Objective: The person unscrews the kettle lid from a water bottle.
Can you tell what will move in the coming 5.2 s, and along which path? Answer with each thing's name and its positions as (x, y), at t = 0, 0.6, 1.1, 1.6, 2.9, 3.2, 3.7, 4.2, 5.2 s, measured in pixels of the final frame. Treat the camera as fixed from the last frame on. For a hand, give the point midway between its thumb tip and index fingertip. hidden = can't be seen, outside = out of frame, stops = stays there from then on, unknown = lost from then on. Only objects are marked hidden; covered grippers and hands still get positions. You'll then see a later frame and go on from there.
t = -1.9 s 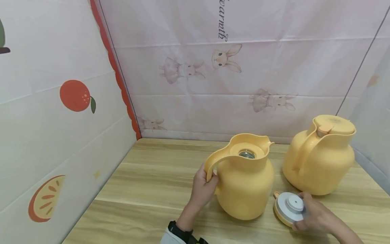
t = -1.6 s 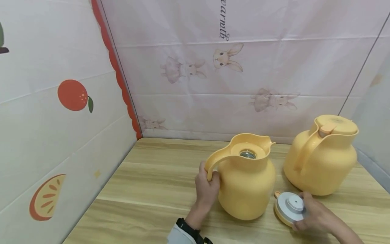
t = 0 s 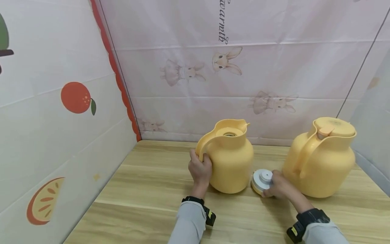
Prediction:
yellow thermos kettle: (230, 158) (228, 149) (228, 143) (229, 139) stops
yellow and white kettle lid: (263, 182) (257, 171) (256, 164) (256, 158) stops
left hand: (200, 154) (201, 147) (204, 142) (207, 140) (208, 141) (209, 146) (207, 157) (209, 170) (220, 185)
right hand: (264, 185) (261, 174) (259, 168) (255, 164) (249, 174) (250, 178) (247, 179) (253, 180) (272, 184)

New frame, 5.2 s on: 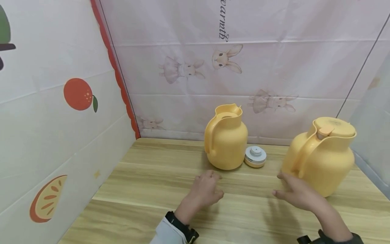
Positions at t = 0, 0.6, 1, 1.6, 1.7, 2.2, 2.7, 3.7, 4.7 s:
yellow thermos kettle: (319, 161) (319, 161) (319, 161) (319, 161) (319, 161) (319, 161) (318, 161) (314, 161) (295, 167)
yellow and white kettle lid: (335, 127) (335, 127) (335, 127) (335, 127) (335, 127) (335, 127) (335, 127) (330, 128) (310, 132)
left hand: (219, 184) (229, 186) (233, 188) (238, 189) (239, 189) (244, 189) (244, 190) (236, 192) (226, 193)
right hand: (271, 184) (285, 181) (295, 177) (299, 160) (297, 159) (295, 155) (298, 154) (308, 164) (310, 171)

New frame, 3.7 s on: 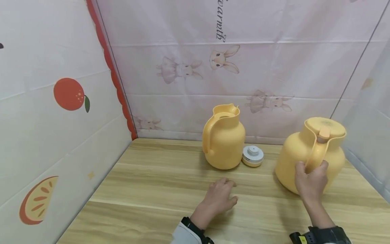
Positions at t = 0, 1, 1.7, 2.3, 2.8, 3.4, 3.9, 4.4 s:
yellow thermos kettle: (310, 160) (292, 166) (279, 169) (269, 172) (260, 175) (252, 177) (246, 178) (239, 179)
yellow and white kettle lid: (325, 127) (306, 132) (289, 134) (277, 138) (266, 139) (257, 141) (251, 142) (243, 143)
left hand: (234, 191) (224, 192) (217, 192) (212, 194) (205, 194) (197, 196) (189, 195) (184, 197)
right hand: (304, 162) (306, 169) (299, 179) (292, 182) (285, 183) (277, 185) (271, 186) (264, 187)

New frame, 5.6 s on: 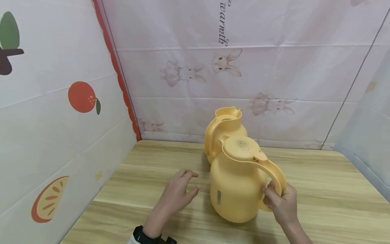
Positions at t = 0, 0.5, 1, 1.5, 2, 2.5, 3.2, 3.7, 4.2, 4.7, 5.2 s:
yellow and white kettle lid: (241, 147) (243, 147) (243, 147) (245, 148) (247, 149) (248, 149) (249, 150) (251, 149) (248, 151) (245, 149) (242, 147)
left hand: (196, 181) (218, 167) (237, 156) (249, 156) (251, 156) (253, 154) (254, 154) (253, 151) (252, 143) (241, 135) (233, 130)

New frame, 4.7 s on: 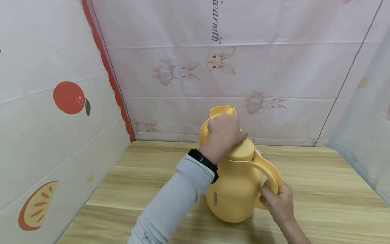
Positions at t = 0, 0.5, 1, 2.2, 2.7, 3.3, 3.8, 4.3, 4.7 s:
left hand: (236, 135) (228, 130) (214, 138) (255, 159) (255, 147) (243, 130) (224, 130) (216, 133) (212, 145)

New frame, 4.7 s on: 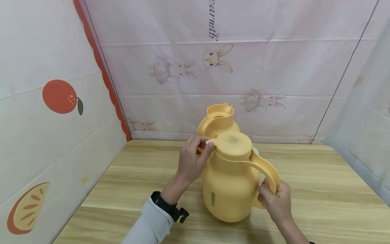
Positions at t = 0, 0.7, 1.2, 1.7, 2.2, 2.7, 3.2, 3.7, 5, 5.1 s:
yellow and white kettle lid: (233, 144) (234, 144) (235, 143) (235, 144) (237, 145) (237, 145) (241, 135) (237, 134) (202, 143) (201, 144)
left hand: (209, 144) (215, 147) (227, 146) (235, 147) (243, 145) (243, 145) (246, 136) (242, 134) (209, 142) (207, 144)

